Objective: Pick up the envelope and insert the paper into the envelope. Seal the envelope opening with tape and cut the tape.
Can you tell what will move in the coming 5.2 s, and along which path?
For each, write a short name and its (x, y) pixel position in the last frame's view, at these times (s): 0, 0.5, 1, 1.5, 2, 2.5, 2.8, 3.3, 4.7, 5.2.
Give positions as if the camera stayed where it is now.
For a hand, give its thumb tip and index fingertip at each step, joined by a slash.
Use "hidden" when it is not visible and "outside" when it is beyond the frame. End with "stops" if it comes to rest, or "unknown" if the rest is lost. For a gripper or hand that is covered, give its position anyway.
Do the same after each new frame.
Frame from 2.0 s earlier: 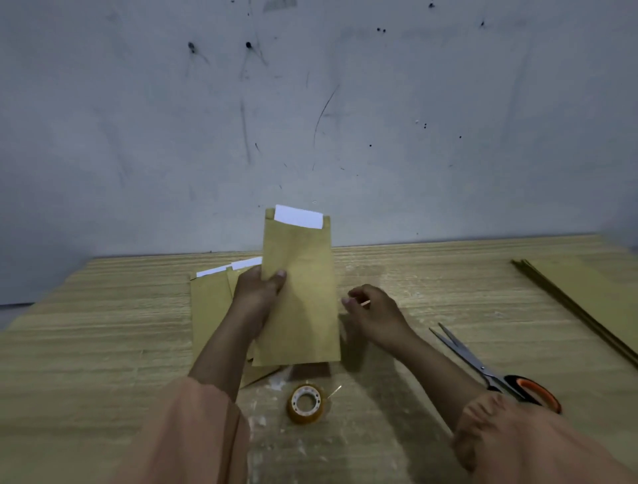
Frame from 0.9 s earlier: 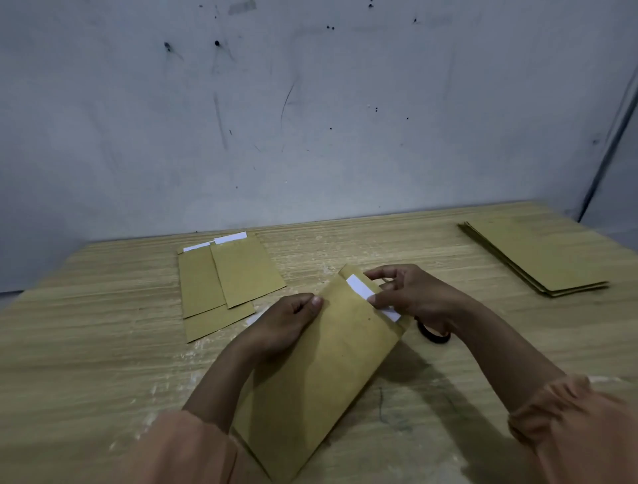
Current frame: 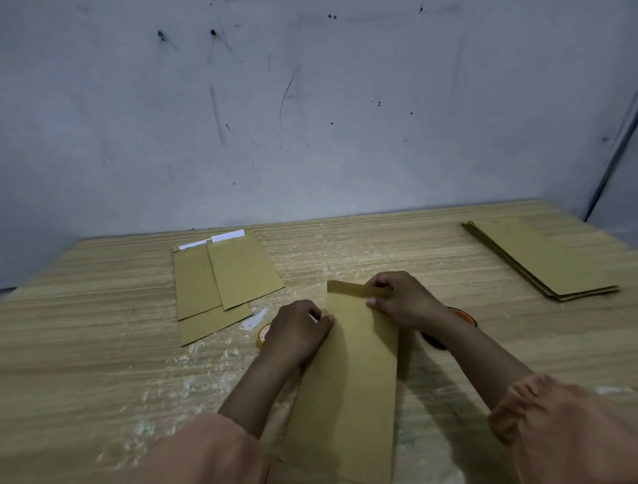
brown envelope: (349, 384) (352, 387) (354, 389) (368, 386) (362, 370) stops
roll of clear yellowish tape: (267, 335) (267, 335) (267, 335) (267, 335) (267, 335) (267, 335) (267, 335) (275, 331) (303, 309) (305, 290)
left hand: (332, 311)/(324, 318) (336, 313)/(344, 288) (334, 324)/(346, 308) (348, 328)/(343, 326) (350, 323)/(349, 292) (326, 296)/(338, 283) (275, 301)/(280, 301) (289, 322)/(279, 320) (308, 319)/(301, 322) (333, 280)/(317, 297)
right hand: (364, 298)/(359, 290) (360, 299)/(347, 294) (364, 314)/(354, 302) (363, 314)/(354, 305) (358, 311)/(349, 291) (360, 314)/(354, 299) (355, 306)/(351, 304) (325, 314)/(319, 301) (326, 298)/(323, 301) (361, 271)/(362, 283)

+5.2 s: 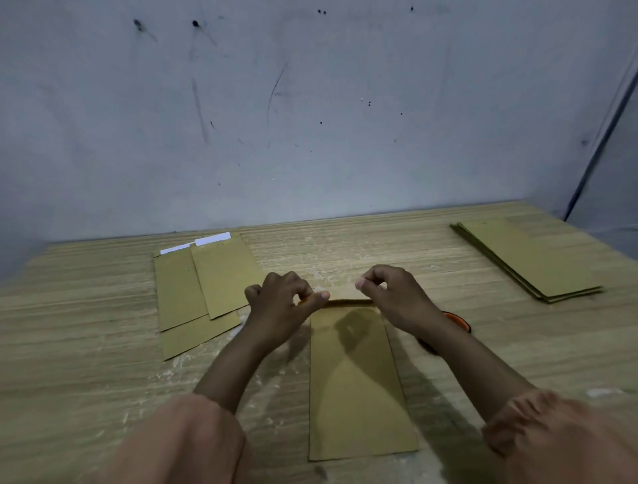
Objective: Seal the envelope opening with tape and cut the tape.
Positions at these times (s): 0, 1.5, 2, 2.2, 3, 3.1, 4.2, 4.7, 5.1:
roll of clear yellowish tape: (298, 297) (307, 284) (309, 296) (309, 297) (311, 302) stops
left hand: (326, 286)/(311, 304) (321, 275)/(324, 287) (323, 291)/(318, 300) (323, 294)/(316, 298) (328, 298)/(314, 301) stops
right hand: (355, 276)/(356, 288) (376, 283)/(375, 297) (377, 296)/(380, 311) (371, 295)/(378, 305) (368, 299)/(379, 309) (367, 300)/(377, 309) (374, 308)/(388, 298) (382, 302)/(390, 296) (329, 297)/(333, 298)

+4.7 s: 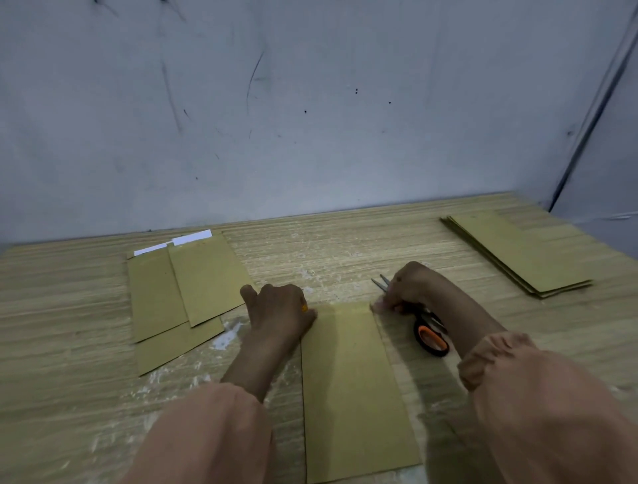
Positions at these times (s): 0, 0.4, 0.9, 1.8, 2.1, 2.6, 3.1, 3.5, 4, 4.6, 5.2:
brown envelope: (352, 387) (352, 387) (357, 388) (359, 387) (363, 382) (370, 380) (372, 375) stops
roll of clear yellowish tape: (304, 307) (301, 305) (293, 307) (278, 309) hidden hidden hidden hidden hidden hidden hidden
black and orange scissors: (418, 313) (418, 313) (418, 313) (418, 313) (418, 313) (418, 313) (418, 313) (418, 313) (423, 315) (378, 322) (353, 373)
left hand: (312, 300)/(300, 303) (313, 300)/(298, 303) (302, 297)/(292, 298) (288, 299)/(282, 309) (281, 311)/(272, 316) (281, 308)/(268, 311) (280, 315)/(268, 320) (283, 310)/(271, 319) (288, 301)/(282, 319) (284, 304)/(278, 324) (285, 303)/(279, 324)
right hand: (373, 301)/(381, 295) (317, 299)/(321, 300) (310, 310)/(321, 307) (299, 318)/(316, 314) (300, 317)/(316, 311) (296, 318)/(316, 309) (296, 319)/(317, 308) (305, 312)/(314, 316) (421, 312)/(432, 312) (371, 318)/(382, 306) (350, 340)/(343, 386)

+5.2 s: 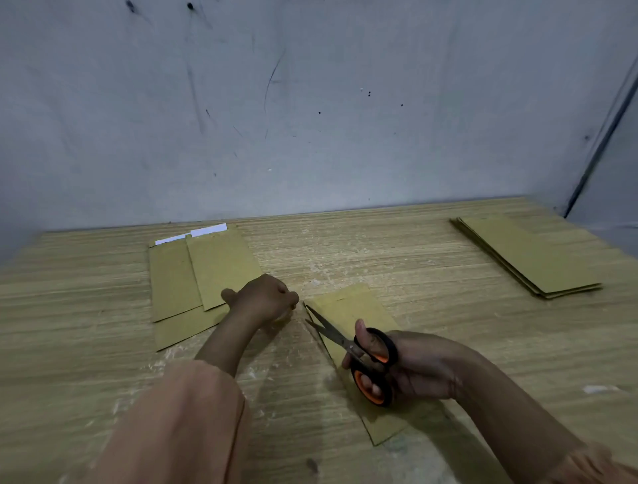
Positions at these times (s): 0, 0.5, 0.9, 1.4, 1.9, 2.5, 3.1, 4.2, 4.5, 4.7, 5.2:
brown envelope: (369, 357) (369, 357) (369, 357) (369, 357) (369, 357) (369, 357) (369, 357) (382, 360) (375, 366) (371, 366) (349, 358)
black and orange scissors: (349, 345) (334, 336) (333, 335) (334, 337) (327, 340) (328, 341) (334, 341) (433, 304) (434, 300) (444, 306) (444, 306)
left hand: (293, 293)/(287, 312) (292, 291)/(286, 309) (289, 291)/(282, 309) (273, 288)/(269, 301) (276, 312)/(275, 313) (271, 309)/(269, 314) (293, 316)/(293, 317) (319, 300)/(313, 293) (317, 290)/(326, 281) (318, 286)/(328, 275) (319, 278)/(304, 263)
right hand: (350, 323)/(343, 369) (328, 309)/(321, 353) (324, 312)/(322, 351) (321, 311)/(323, 353) (314, 321)/(319, 357) (311, 324)/(322, 357) (322, 314)/(321, 360) (429, 326)/(449, 304) (429, 298)/(436, 295) (389, 280)/(390, 283) (384, 277)/(378, 283)

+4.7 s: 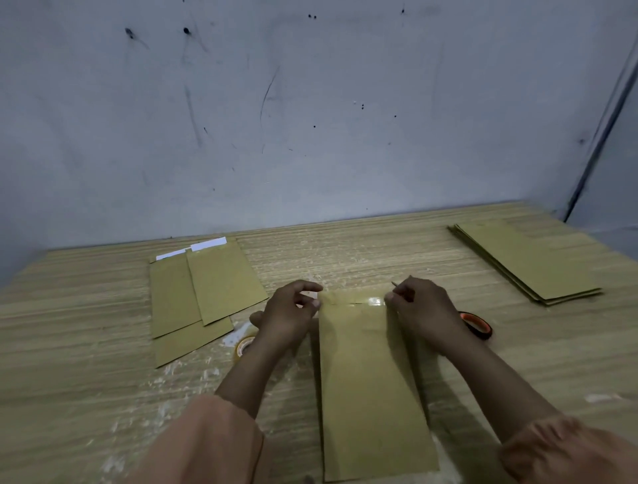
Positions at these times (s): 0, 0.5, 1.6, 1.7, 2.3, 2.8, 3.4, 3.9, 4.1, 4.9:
brown envelope: (369, 379) (346, 371) (359, 369) (359, 369) (371, 369) (384, 367) (398, 340) (470, 282) (496, 262) (518, 254)
left hand: (315, 298)/(325, 287) (316, 291)/(300, 277) (313, 285)/(317, 286) (313, 284)/(321, 288) (318, 282)/(331, 296) (352, 280)/(354, 295) (360, 277)/(367, 285) (427, 272)/(419, 262) (460, 258)/(451, 248) (469, 249)/(472, 250)
right hand: (385, 290)/(387, 294) (381, 288)/(375, 295) (391, 288)/(383, 288) (391, 287)/(383, 288) (394, 283)/(389, 292) (367, 288)/(389, 267) (400, 300)/(410, 281) (483, 261)/(485, 251) (514, 247)/(514, 238) (520, 244)/(521, 237)

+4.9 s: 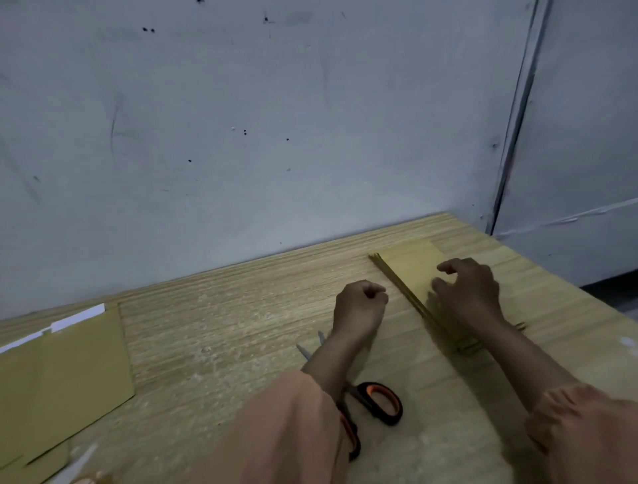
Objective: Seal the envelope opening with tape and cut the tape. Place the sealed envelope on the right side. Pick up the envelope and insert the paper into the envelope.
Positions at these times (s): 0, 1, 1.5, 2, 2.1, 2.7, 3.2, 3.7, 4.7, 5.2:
brown envelope: (80, 377) (81, 373) (105, 350) (153, 469) outside outside outside outside outside outside
white paper: (78, 317) (72, 319) (99, 282) (253, 301) (252, 309) (256, 359) (272, 380) hidden hidden hidden
left hand: (381, 290)/(386, 289) (81, 386)/(7, 360) (73, 351)/(70, 337) (102, 471)/(130, 437) (104, 475)/(125, 452) (120, 421)/(100, 469) (150, 424)/(128, 476) (147, 417)/(140, 467) (209, 421)/(208, 371) (209, 424)/(223, 396)
right hand: (436, 276)/(438, 266) (138, 389)/(149, 373) (172, 347)/(185, 338) (223, 327)/(217, 330) (225, 348)/(221, 344) (211, 418)/(197, 389) (225, 430)/(208, 398) (215, 440)/(199, 399) (243, 403)/(231, 405) (230, 414)/(232, 397)

